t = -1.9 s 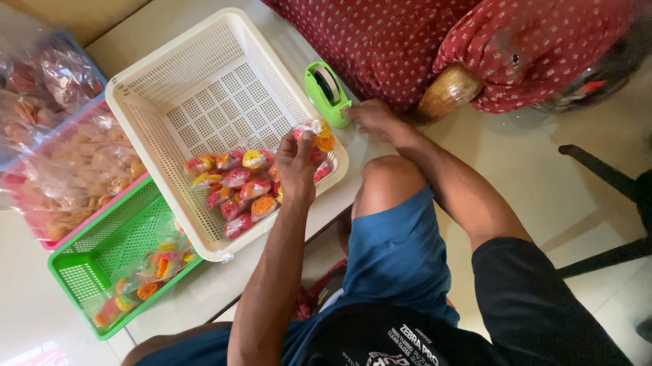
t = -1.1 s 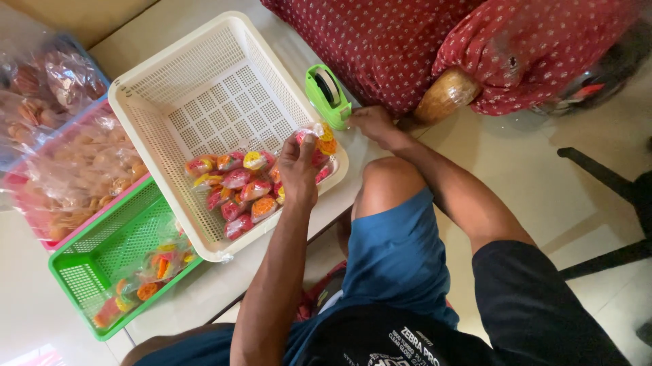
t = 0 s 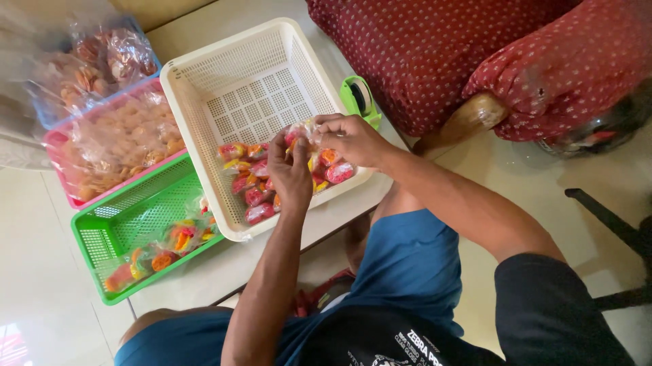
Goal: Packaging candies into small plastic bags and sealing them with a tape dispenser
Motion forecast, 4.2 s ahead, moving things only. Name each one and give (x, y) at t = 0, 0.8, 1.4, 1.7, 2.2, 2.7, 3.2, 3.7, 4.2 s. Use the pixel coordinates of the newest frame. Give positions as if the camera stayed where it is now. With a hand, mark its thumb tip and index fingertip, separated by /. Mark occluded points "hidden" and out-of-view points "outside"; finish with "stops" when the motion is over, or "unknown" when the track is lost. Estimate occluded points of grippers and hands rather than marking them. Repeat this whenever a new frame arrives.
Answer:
small clear bag of red, yellow and orange candies: (303, 135) (307, 138) (300, 138) (296, 131) (287, 132) (290, 139) (275, 131) (277, 137) (290, 136)
left hand: (299, 138)/(289, 126) (308, 143)/(299, 132) (302, 141)/(288, 127) (294, 141)/(279, 129) (281, 140)/(273, 129) (276, 143)/(274, 131) (264, 134)/(264, 123) (264, 140)/(266, 127) (287, 140)/(287, 132)
right hand: (315, 140)/(314, 141) (310, 136)/(315, 144) (303, 132)/(311, 149) (305, 138)/(313, 155) (303, 141)/(317, 144) (293, 138)/(294, 135) (277, 126)/(275, 122) (275, 134)/(278, 132) (290, 140)/(289, 125)

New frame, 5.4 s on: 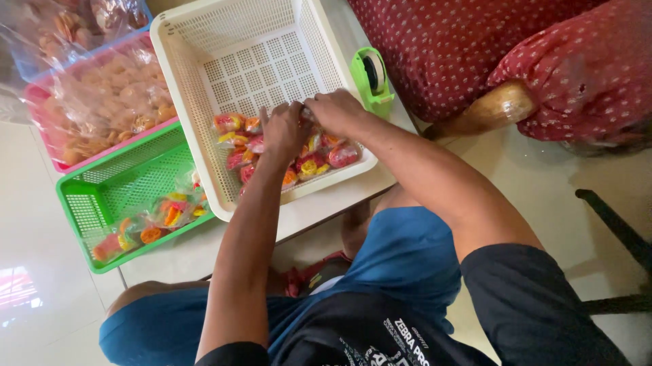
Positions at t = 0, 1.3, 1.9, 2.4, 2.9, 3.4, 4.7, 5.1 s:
small clear bag of green, white, yellow and orange candies: (189, 181) (189, 181) (189, 181) (189, 181) (189, 181) (189, 181) (142, 158) (149, 151)
left hand: (309, 128)/(302, 114) (305, 136)/(302, 126) (306, 139)/(300, 117) (298, 131)/(292, 110) (201, 140)/(201, 126) (168, 184)/(157, 171) (113, 159)/(115, 175) (169, 172)/(111, 132)
right hand: (318, 119)/(311, 110) (310, 134)/(309, 130) (311, 137)/(299, 113) (308, 129)/(292, 106) (275, 129)/(265, 121) (187, 166)/(178, 159) (113, 146)/(126, 155) (115, 124)/(129, 134)

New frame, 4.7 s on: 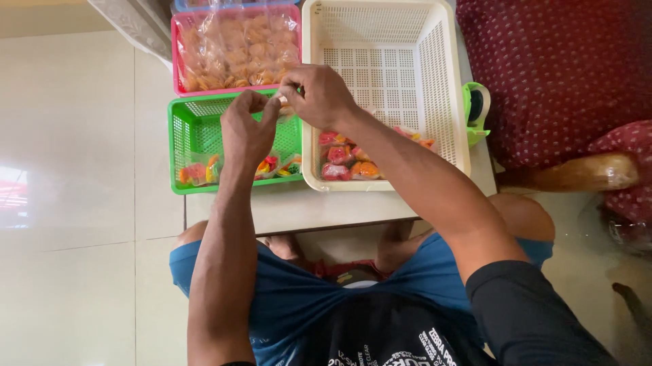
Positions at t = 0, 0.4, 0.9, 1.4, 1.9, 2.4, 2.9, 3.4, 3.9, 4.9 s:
small clear bag of green, white, yellow and orange candies: (282, 108) (310, 102) (335, 119) (337, 124) (339, 123) (354, 126) (353, 131) (348, 138) (356, 146) (347, 155)
left hand: (277, 98)/(268, 112) (327, 124)/(294, 75) (350, 132)/(349, 115) (353, 144)/(346, 126) (355, 133)/(348, 122) (371, 120)/(368, 113) (341, 104)/(350, 111) (317, 97)/(326, 99) (376, 116)/(368, 107) (351, 112)/(349, 112)
right hand: (283, 87)/(285, 99) (318, 67)/(324, 79) (357, 85)/(348, 85) (376, 137)/(357, 120) (388, 81)/(383, 57) (374, 105)/(367, 98) (378, 101)/(370, 118) (377, 104)/(371, 129) (373, 107)/(367, 129) (352, 129)/(350, 124)

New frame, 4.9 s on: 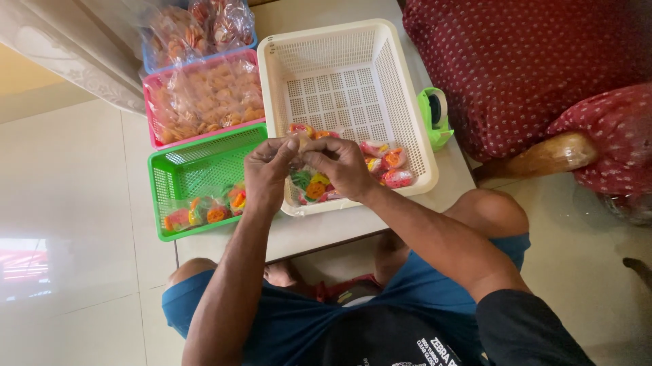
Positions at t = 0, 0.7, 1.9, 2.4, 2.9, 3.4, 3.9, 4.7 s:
right hand: (302, 156)/(300, 152) (308, 153)/(304, 147) (299, 161)/(299, 156) (303, 156)/(303, 156) (301, 170)/(304, 162) (296, 161)/(301, 159) (304, 151)/(308, 149) (308, 143)/(308, 147)

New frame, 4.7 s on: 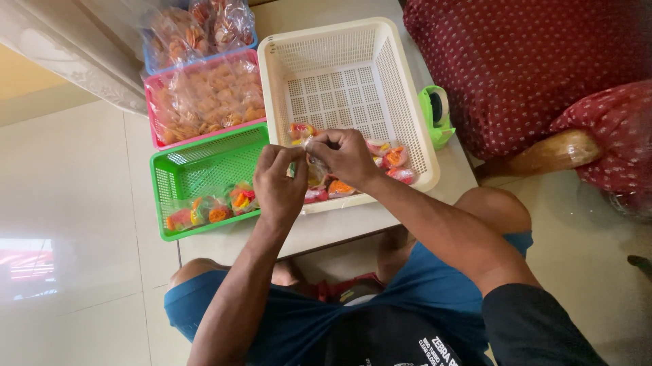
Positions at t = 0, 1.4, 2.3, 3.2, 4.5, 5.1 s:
left hand: (300, 153)/(302, 153) (315, 163)/(302, 155) (303, 149)/(299, 144) (304, 159)/(305, 151) (319, 166)/(318, 152) (309, 155)/(311, 140)
right hand: (309, 143)/(308, 148) (308, 137)/(306, 146) (306, 154)/(301, 141) (307, 152)/(302, 146) (319, 144)/(314, 143) (320, 156)/(312, 154)

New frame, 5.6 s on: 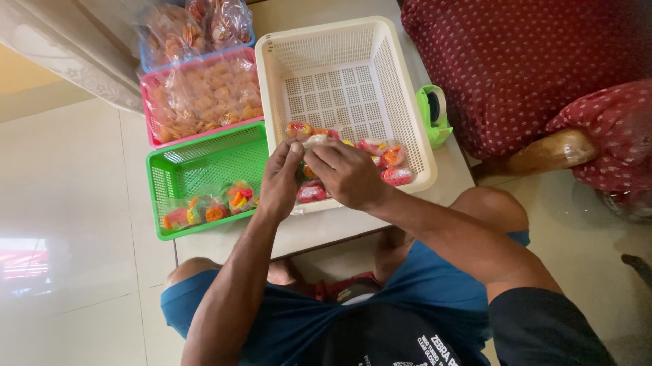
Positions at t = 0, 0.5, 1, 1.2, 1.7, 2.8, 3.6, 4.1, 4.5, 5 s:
small clear bag of green, white, yellow and orange candies: (311, 153) (301, 149) (302, 143) (302, 142) (303, 143) (368, 138) (421, 139) (426, 134) stops
left hand: (295, 145)/(308, 135) (297, 144)/(300, 132) (301, 148)/(296, 131) (299, 147)/(294, 131) (297, 147)/(291, 130) (362, 138)/(358, 124) (417, 136)/(412, 126) (422, 130)/(416, 120) stops
right hand: (314, 160)/(303, 154) (319, 150)/(313, 142) (311, 143)/(320, 150) (315, 144)/(319, 151) (316, 147)/(323, 148) (414, 111)/(410, 102) (445, 126)/(441, 128) (442, 124)/(440, 126) (446, 127)/(445, 131) (444, 138)/(447, 143)

